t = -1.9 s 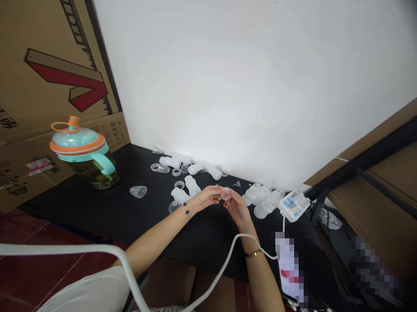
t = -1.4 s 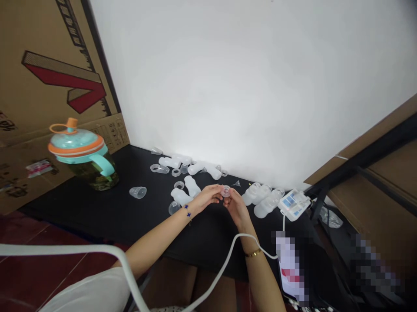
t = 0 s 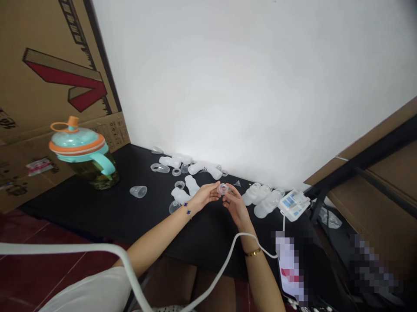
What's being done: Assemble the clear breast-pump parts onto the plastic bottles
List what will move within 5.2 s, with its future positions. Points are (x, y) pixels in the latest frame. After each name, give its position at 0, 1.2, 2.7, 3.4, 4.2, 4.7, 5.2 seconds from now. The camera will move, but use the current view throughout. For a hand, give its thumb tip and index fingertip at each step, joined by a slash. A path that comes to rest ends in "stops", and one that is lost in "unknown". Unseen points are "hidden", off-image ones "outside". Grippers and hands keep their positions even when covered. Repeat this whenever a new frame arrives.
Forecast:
clear ring collar with silicone teat: (223, 189) (227, 189) (230, 188) (229, 188) (230, 187) (231, 188) (235, 189)
frosted plastic bottle: (192, 185) (192, 185) (197, 194) (212, 190) (212, 190) (215, 181) (216, 182)
left hand: (221, 181)/(221, 188) (223, 186)/(224, 190) (203, 182)/(197, 182) (218, 185)/(216, 179) (213, 199)/(212, 189) (221, 184)/(219, 178) (220, 181)/(217, 184)
right hand: (225, 193)/(227, 185) (225, 192)/(228, 186) (229, 188)/(230, 185) (228, 189)/(229, 185) (228, 188)/(229, 186) (233, 187)/(230, 186) (241, 184)/(233, 186)

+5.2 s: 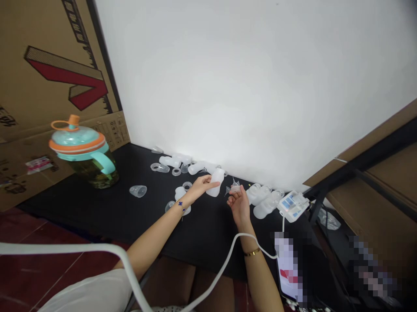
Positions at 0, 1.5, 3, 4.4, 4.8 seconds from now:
frosted plastic bottle: (216, 182) (221, 190) (223, 194) (222, 188) (222, 190)
left hand: (220, 181)/(217, 184) (223, 198)/(219, 188) (228, 201)/(224, 193) (223, 196)/(222, 184) (223, 198)/(222, 185)
right hand: (241, 184)/(233, 187) (230, 189)/(233, 182) stops

